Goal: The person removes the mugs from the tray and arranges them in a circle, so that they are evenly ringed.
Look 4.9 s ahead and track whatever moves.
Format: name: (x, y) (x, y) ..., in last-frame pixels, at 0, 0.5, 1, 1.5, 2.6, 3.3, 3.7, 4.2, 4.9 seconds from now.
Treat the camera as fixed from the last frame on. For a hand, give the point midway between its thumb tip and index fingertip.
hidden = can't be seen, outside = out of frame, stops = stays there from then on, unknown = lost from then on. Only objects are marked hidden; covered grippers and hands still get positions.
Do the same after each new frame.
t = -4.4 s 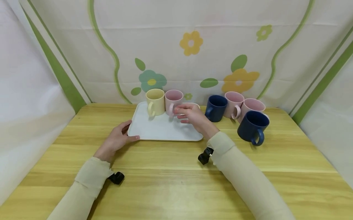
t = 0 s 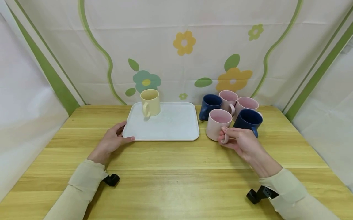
right hand: (221, 130) (221, 129) (218, 127) (217, 127) (199, 114) (168, 114) (157, 114) (151, 113) (142, 111)

